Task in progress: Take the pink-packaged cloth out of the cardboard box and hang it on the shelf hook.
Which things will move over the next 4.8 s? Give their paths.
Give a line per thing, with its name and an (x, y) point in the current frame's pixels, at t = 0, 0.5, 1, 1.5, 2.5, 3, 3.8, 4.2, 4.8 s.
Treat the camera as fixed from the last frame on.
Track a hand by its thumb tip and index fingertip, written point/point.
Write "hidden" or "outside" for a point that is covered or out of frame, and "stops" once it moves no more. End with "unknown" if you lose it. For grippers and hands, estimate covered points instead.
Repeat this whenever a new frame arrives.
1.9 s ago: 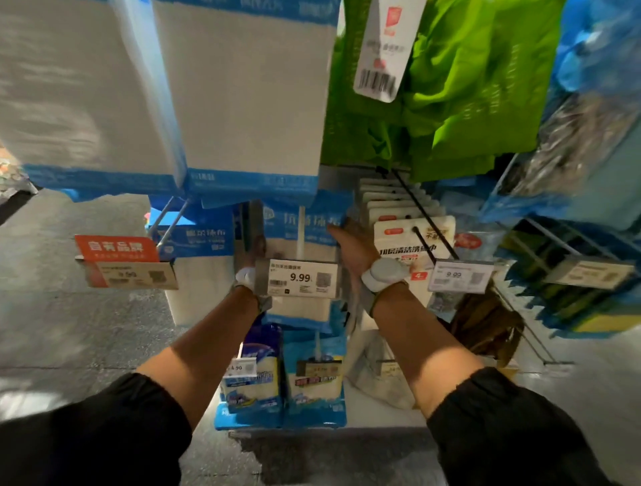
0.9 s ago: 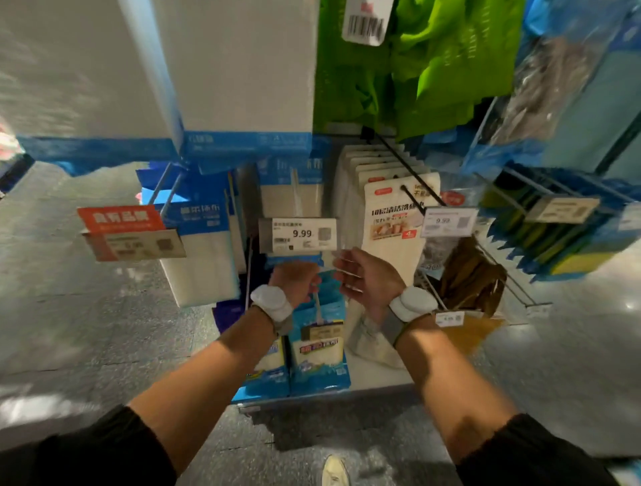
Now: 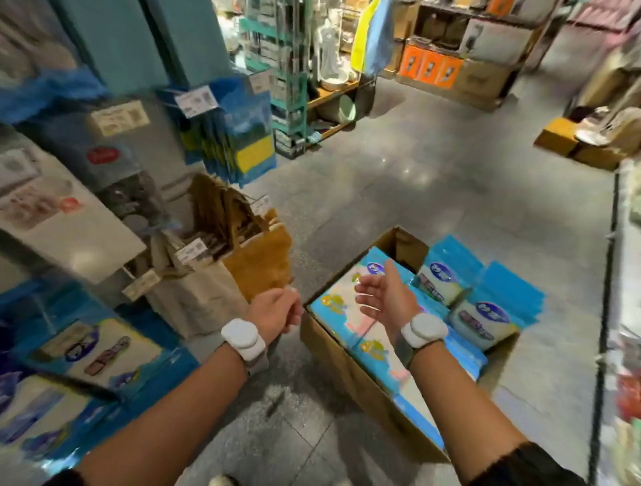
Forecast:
stack of blue and yellow cloth packs: (491, 313) (491, 313) (491, 313) (491, 313) (493, 314) (496, 303) (517, 259) (460, 278) (436, 351)
left hand: (293, 290)/(300, 307) (399, 311)/(401, 323) (424, 303)/(420, 310) (458, 302)/(453, 307) (472, 324)/(481, 330) (480, 315)/(485, 319) (470, 223)/(465, 246) (431, 221)/(451, 244) (412, 297)/(435, 317)
right hand: (386, 263)/(360, 284) (514, 347)/(486, 353) (501, 346)/(494, 350) (504, 344)/(513, 352) (507, 327)/(518, 305) (516, 316)/(522, 299) (556, 232)/(550, 221) (498, 236)/(481, 234) (455, 294)/(442, 296)

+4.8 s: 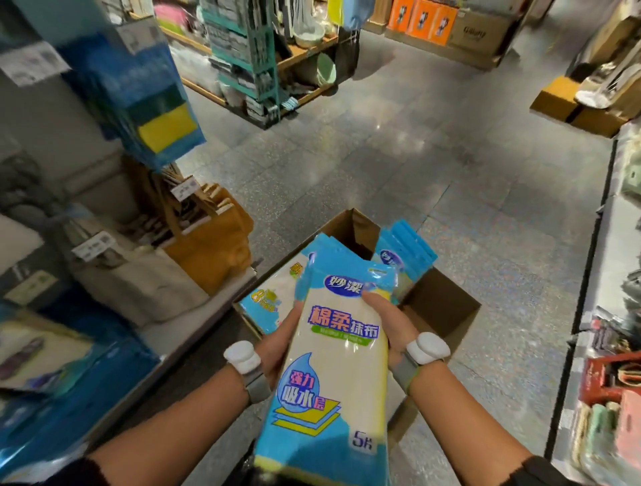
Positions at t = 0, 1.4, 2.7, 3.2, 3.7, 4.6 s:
stack of blue and yellow cloth packs: (333, 366) outside outside outside outside outside
blue and yellow cloth pack: hidden hidden (48, 374) outside (19, 372) hidden
left hand: (304, 306)/(333, 326) outside outside unknown
right hand: (358, 298)/(352, 297) outside (11, 343)/(36, 344) outside (2, 314)/(17, 326) outside

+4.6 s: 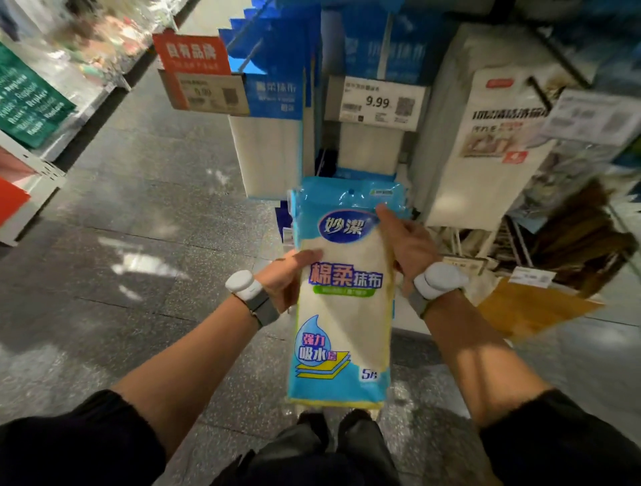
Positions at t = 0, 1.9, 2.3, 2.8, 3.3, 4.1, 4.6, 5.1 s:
stack of blue and yellow cloth packs: (344, 296) (300, 266) (307, 262) (315, 272) (343, 296) (305, 249) (307, 260) (309, 269)
blue and yellow cloth pack: hidden (371, 293) (370, 284) (371, 273) (371, 268) (371, 260) hidden hidden
blue and yellow cloth pack: hidden hidden hidden hidden hidden (394, 317) (381, 297) (370, 281)
left hand: (327, 258)/(333, 256) (278, 217)/(288, 220) (286, 216)/(298, 221) (297, 224)/(306, 229) (325, 236)/(337, 238) (300, 210)/(306, 218) unknown
right hand: (378, 204)/(371, 225) (399, 265)/(394, 267) (394, 249)/(391, 267) (392, 230)/(386, 233) (390, 204)/(377, 208) (396, 273)/(401, 281) unknown

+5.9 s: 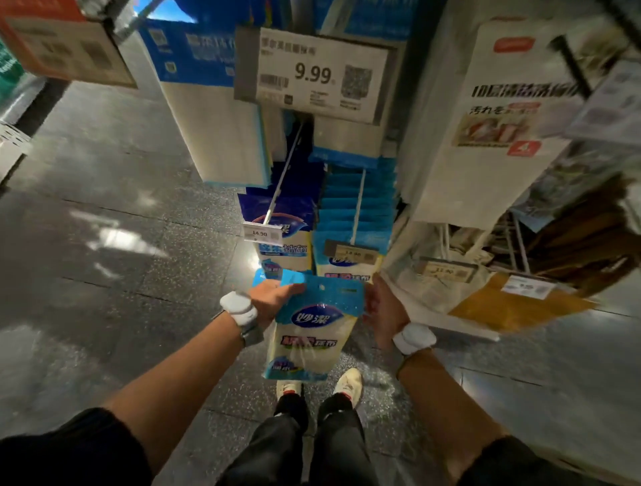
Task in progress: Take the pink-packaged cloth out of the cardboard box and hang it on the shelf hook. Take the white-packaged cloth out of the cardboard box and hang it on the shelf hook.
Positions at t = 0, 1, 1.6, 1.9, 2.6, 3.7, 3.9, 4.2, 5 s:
stack of blue and yellow cloth packs: (312, 329) (345, 288) (349, 283) (345, 277) (349, 241) stops
left hand: (309, 286)/(305, 289) (321, 238)/(322, 252) (339, 273)/(340, 273) (339, 281)/(335, 288) (332, 272)/(331, 271) outside outside outside outside
right hand: (370, 280)/(356, 291) (384, 245)/(379, 248) (374, 250)/(377, 259) (353, 286)/(344, 281) (362, 276)/(362, 273) outside outside outside outside

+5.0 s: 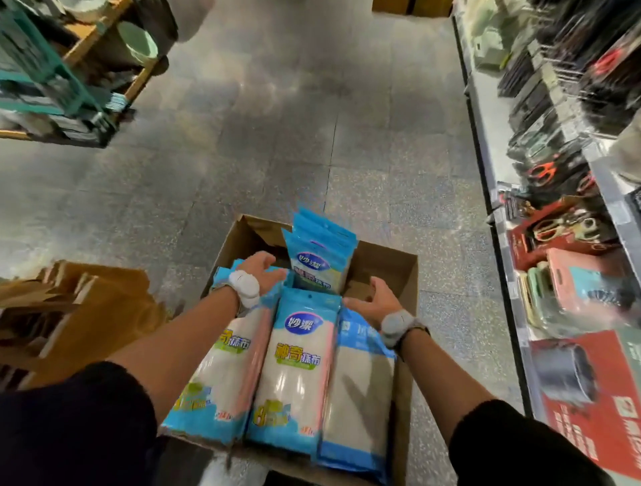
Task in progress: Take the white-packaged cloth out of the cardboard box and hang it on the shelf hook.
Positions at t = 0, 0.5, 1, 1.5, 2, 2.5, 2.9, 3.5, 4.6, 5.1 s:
stack of blue and yellow cloth packs: (317, 259) (319, 256) (321, 233) (333, 209) (295, 397) outside outside outside outside outside
left hand: (284, 276)/(272, 265) (298, 267)/(295, 236) (305, 237)/(310, 219) (303, 169)/(310, 184) (217, 345)/(262, 346) outside outside unknown
right hand: (340, 304)/(371, 281) (327, 284)/(340, 252) (328, 238)/(348, 223) (364, 177)/(374, 171) (300, 309)/(289, 310) (101, 478)/(113, 462) outside outside outside outside

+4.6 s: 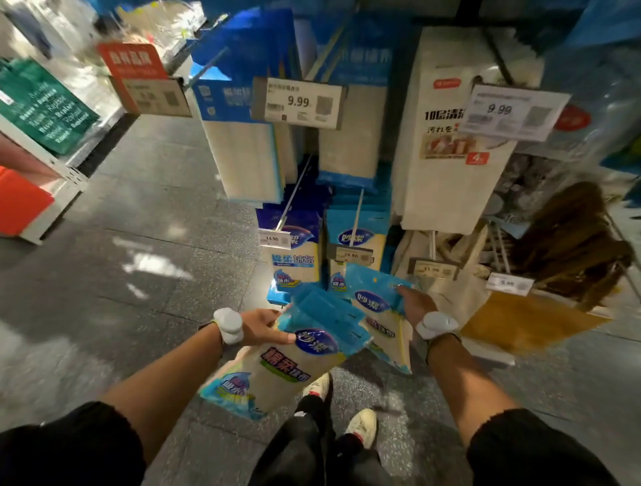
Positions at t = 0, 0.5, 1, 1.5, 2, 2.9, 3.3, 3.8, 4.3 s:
stack of blue and yellow cloth packs: (285, 359) (284, 336) (278, 317) (285, 316) (303, 346) (270, 319) (287, 313) (283, 309) (281, 316)
blue and yellow cloth pack: (379, 316) (354, 282) (360, 280) (360, 264) (359, 247) (359, 247) (359, 247) (359, 247) hidden
blue and yellow cloth pack: hidden hidden hidden hidden hidden (379, 306) (344, 277) stops
left hand: (298, 340)/(300, 332) (290, 321)/(296, 314) (288, 302)/(291, 300) (282, 296)/(286, 294) (298, 319)/(304, 308) (276, 309)/(279, 306) (285, 302)/(290, 301) (281, 298)/(285, 299) (281, 305)/(287, 303)
right hand: (400, 290)/(399, 296) (375, 261)/(374, 270) (375, 253)/(371, 258) (396, 239)/(379, 250) (342, 283)/(335, 280) (393, 278)/(392, 284) (373, 256)/(366, 260) stops

